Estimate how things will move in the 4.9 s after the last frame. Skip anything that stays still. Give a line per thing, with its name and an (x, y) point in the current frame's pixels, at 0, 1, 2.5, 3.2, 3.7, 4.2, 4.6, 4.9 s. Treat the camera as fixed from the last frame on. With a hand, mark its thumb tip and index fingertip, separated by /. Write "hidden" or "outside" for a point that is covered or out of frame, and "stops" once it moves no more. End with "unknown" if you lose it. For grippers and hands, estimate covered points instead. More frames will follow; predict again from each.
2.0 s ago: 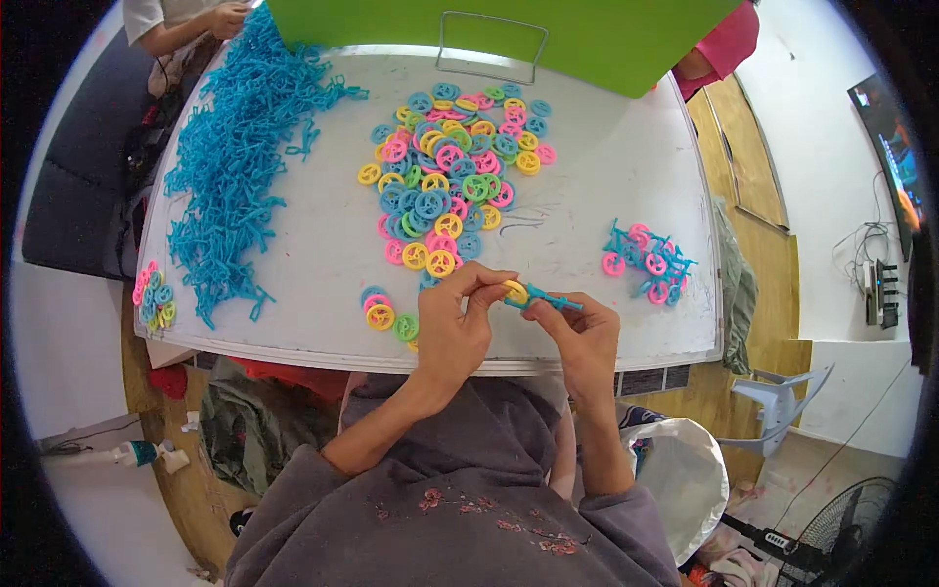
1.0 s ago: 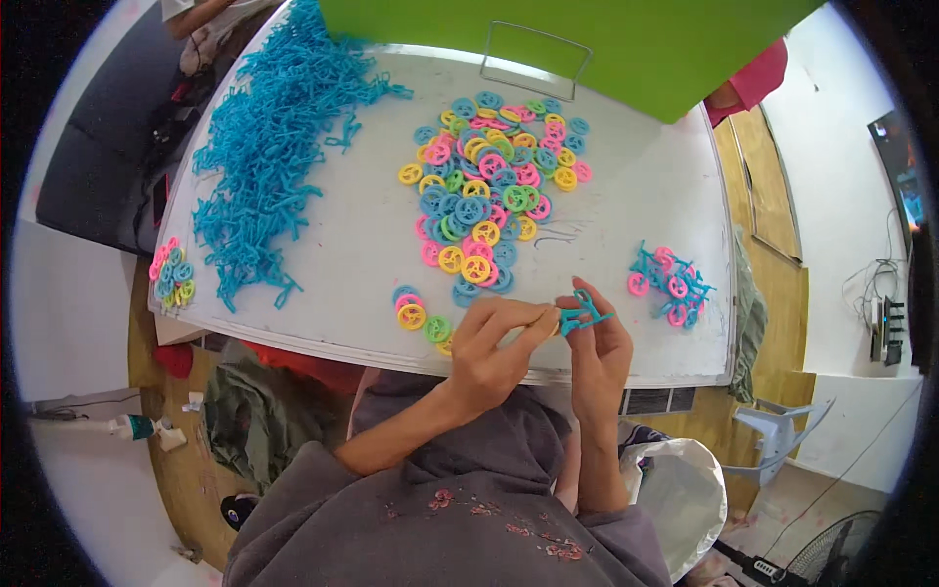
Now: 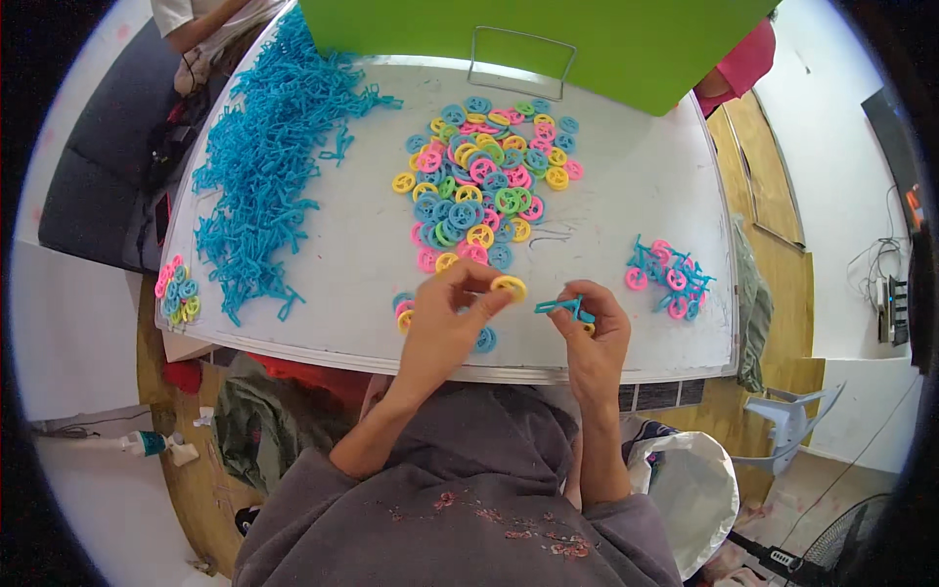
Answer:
blue plastic toy bike frame: (565, 307) (556, 308) (542, 308) (557, 314) (648, 263) (634, 290) stops
yellow plastic wheel: (587, 327) (568, 333) (529, 340) hidden hidden (653, 287) stops
yellow plastic wheel: (509, 288) (512, 302) (526, 290) (529, 307) (631, 256) (620, 268) stops
blue plastic toy bike frame: hidden hidden hidden hidden hidden hidden (243, 188) (399, 233)
left hand: (500, 288)/(494, 278) (511, 302)/(509, 298) (514, 291)/(518, 272) (529, 310)/(529, 282) (395, 251)/(390, 228) (311, 188)/(312, 178) (233, 192)/(233, 179) (372, 224)/(369, 209)
right hand: (550, 313)/(564, 288) (537, 312)/(538, 301) (539, 302)/(536, 295) (555, 314)/(555, 299) (645, 267)/(649, 239) outside/(658, 557) outside/(662, 578) (567, 332)/(585, 284)

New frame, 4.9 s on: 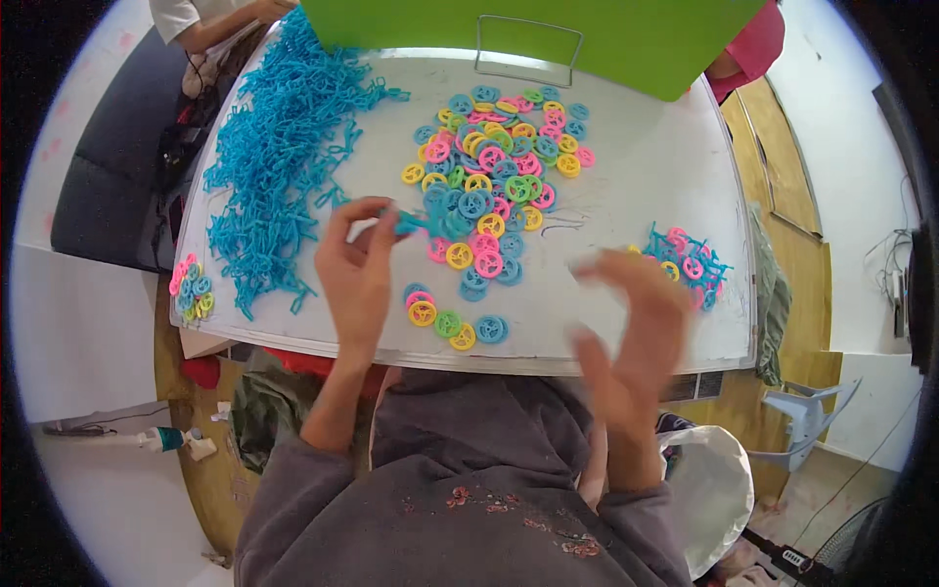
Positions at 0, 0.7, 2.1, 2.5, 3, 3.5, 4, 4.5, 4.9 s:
blue plastic toy bike frame: (411, 223) (529, 266) (554, 283) (545, 292) (555, 286) (554, 277) (553, 270) (585, 268) (565, 280)
blue plastic toy bike frame: (446, 225) hidden (537, 256) stops
pink plastic wheel: (487, 263) hidden (506, 269) (511, 276) (518, 278) (518, 268) (506, 288) (558, 298) (559, 320)
pink plastic wheel: (484, 244) (484, 244) (484, 244) (484, 244) (484, 244) (484, 244) (484, 244) (485, 253) (525, 266)
left hand: (383, 215)/(381, 200) (493, 244)/(490, 236) (506, 265)/(496, 258) (505, 268)/(502, 263) (514, 271)/(515, 270) (508, 266)/(508, 263) (506, 290)/(516, 270) (482, 254)/(477, 233) (526, 264)/(521, 254)
right hand: (579, 322)/(597, 272) (527, 272)/(529, 254) (556, 290)/(548, 271) (559, 303)/(548, 281) (544, 296)/(543, 284) (559, 281)/(560, 271) (564, 279)/(587, 240) (601, 273)/(597, 245) (576, 281)/(565, 255)

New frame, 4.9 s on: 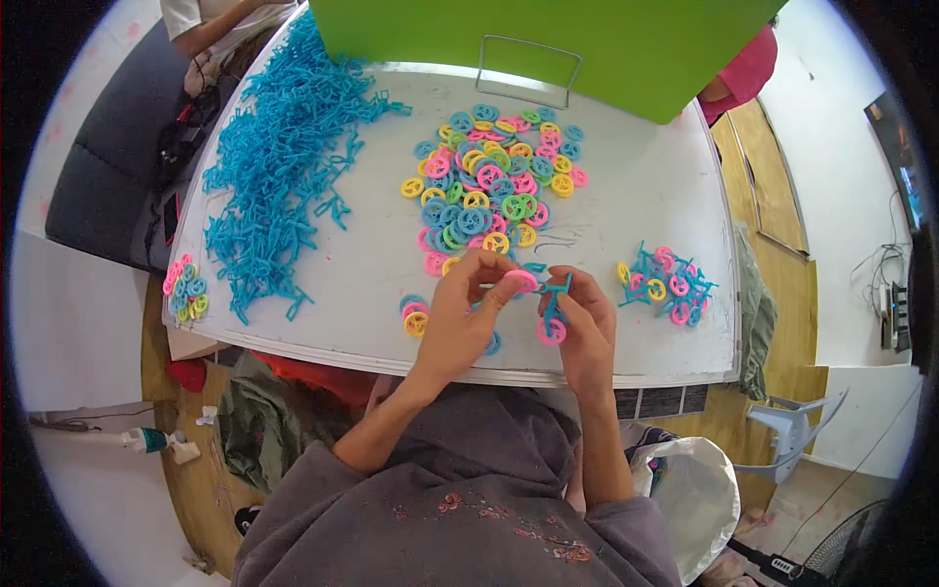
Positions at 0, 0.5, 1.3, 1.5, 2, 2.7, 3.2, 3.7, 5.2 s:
blue plastic toy bike frame: (555, 295) (557, 297) (544, 292) (543, 293) (545, 289) (597, 277) (655, 240) hidden (645, 240)
pink plastic wheel: (519, 280) (518, 286) (517, 283) (517, 286) (518, 286) (569, 277) (637, 239) (628, 238) (628, 238)
blue plastic toy bike frame: hidden hidden hidden hidden (334, 208) (334, 208) (334, 208) (338, 206) (528, 321)
light blue plastic wheel: hidden hidden hidden hidden hidden (474, 295) (474, 295) (474, 295) (500, 303)
left hand: (518, 279)/(513, 270) (517, 282)/(513, 278) (509, 282)/(512, 265) (503, 282)/(516, 265) (508, 284)/(514, 270) (462, 291)/(466, 272) (399, 296)/(390, 277) (339, 224)/(337, 215) (499, 304)/(492, 301)
right hand: (565, 296)/(555, 270) (532, 303)/(543, 285) (535, 296)/(539, 281) (530, 298)/(533, 286) (530, 289)/(530, 282) (588, 280)/(587, 265) (656, 244)/(660, 223) (639, 258)/(655, 230) (535, 320)/(539, 312)

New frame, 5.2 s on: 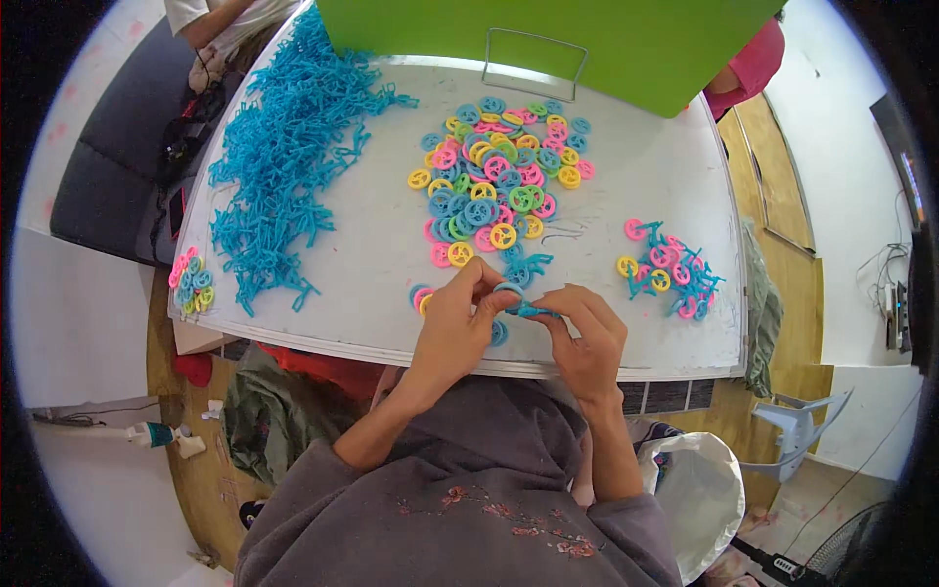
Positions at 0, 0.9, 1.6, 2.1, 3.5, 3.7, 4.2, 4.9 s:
blue plastic toy bike frame: (534, 311) (550, 291) (557, 285) (542, 289) (552, 297) (551, 294) (546, 296) (542, 293)
light blue plastic wheel: (506, 293) (525, 284) (526, 275) (519, 299) (541, 329) (546, 326) (524, 323) (521, 314)
left hand: (506, 295)/(498, 292) (508, 288)/(519, 273) (494, 283)/(513, 261) (504, 303)/(518, 284) (514, 290)/(514, 281) (520, 292)/(530, 270) (508, 288)/(517, 266) (511, 282)/(511, 267)
right hand: (541, 311)/(545, 303) (538, 301)/(543, 294) (539, 285)/(542, 278) (555, 293)/(564, 268) (539, 302)/(549, 268) (548, 296)/(556, 267) (538, 294)/(542, 286) (536, 289)/(540, 284)

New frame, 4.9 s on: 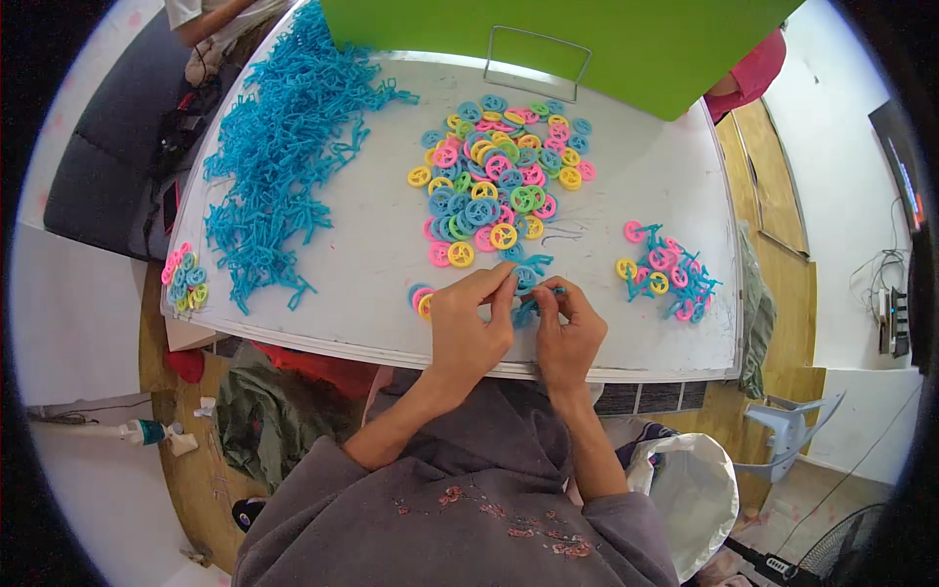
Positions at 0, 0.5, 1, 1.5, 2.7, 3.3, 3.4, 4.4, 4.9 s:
blue plastic toy bike frame: (543, 295) (536, 291) (554, 303) (665, 244) hidden hidden hidden hidden hidden
light blue plastic wheel: (521, 316) (524, 308) (543, 322) hidden hidden hidden hidden hidden hidden
light blue plastic wheel: (524, 277) (517, 286) (526, 297) hidden hidden hidden hidden hidden hidden
blue plastic toy bike frame: hidden hidden hidden hidden (509, 268) (550, 297) (561, 301) (550, 309) (539, 309)
light blue plastic wheel: (495, 335) (495, 335) (495, 335) (495, 335) (495, 335) (493, 326) (491, 305) (521, 302) (524, 290)
left hand: (513, 283)/(513, 268) (498, 285)/(511, 268) (513, 304)/(526, 278) (347, 199)/(341, 177) (481, 272)/(483, 260) (489, 324)/(492, 307) (492, 311)/(492, 293) (517, 297)/(505, 290) (515, 291)/(518, 278)
right hand: (537, 290)/(541, 285) (536, 296)/(541, 283) (559, 304)/(560, 284) (687, 241)/(687, 234) (512, 300)/(523, 250) (559, 294)/(565, 260) (557, 303)/(557, 270) (533, 315)/(541, 297) (532, 303)/(540, 294)

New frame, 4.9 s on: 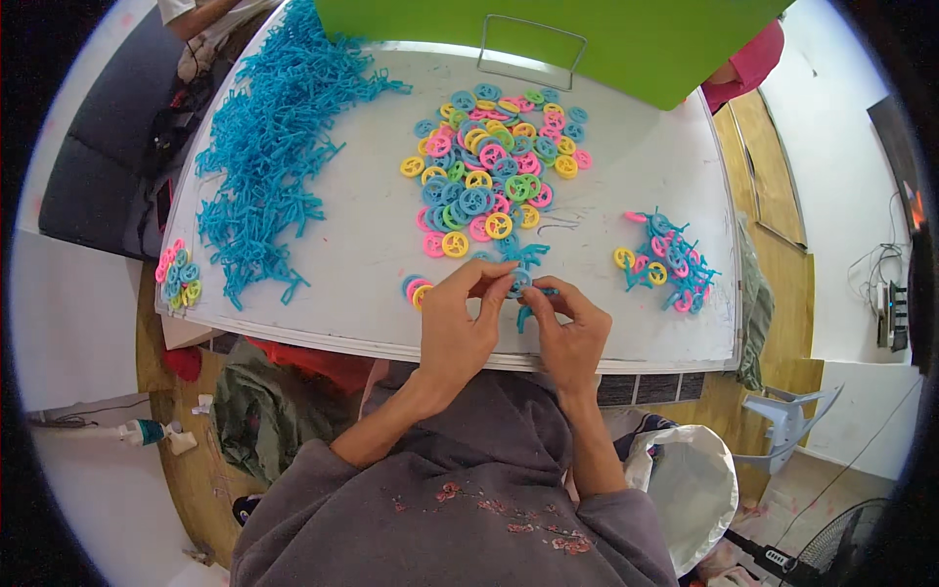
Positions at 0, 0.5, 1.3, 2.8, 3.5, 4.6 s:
blue plastic toy bike frame: (534, 299) (524, 299) (571, 300) (568, 305) (567, 298) (562, 297)
light blue plastic wheel: (518, 280) (516, 271) (547, 325) hidden hidden hidden
light blue plastic wheel: (512, 267) (512, 267) (512, 267) (532, 291) (536, 291) (528, 290)
left hand: (509, 282)/(512, 268) (503, 278)/(503, 263) (533, 334)/(536, 314) (508, 284)/(512, 278) (507, 284)/(513, 280) (512, 294)/(531, 274)
right hand: (527, 294)/(534, 284) (525, 286)/(529, 281) (577, 302)/(573, 287) (561, 311)/(560, 293) (549, 304)/(548, 294) (551, 296)/(553, 283)

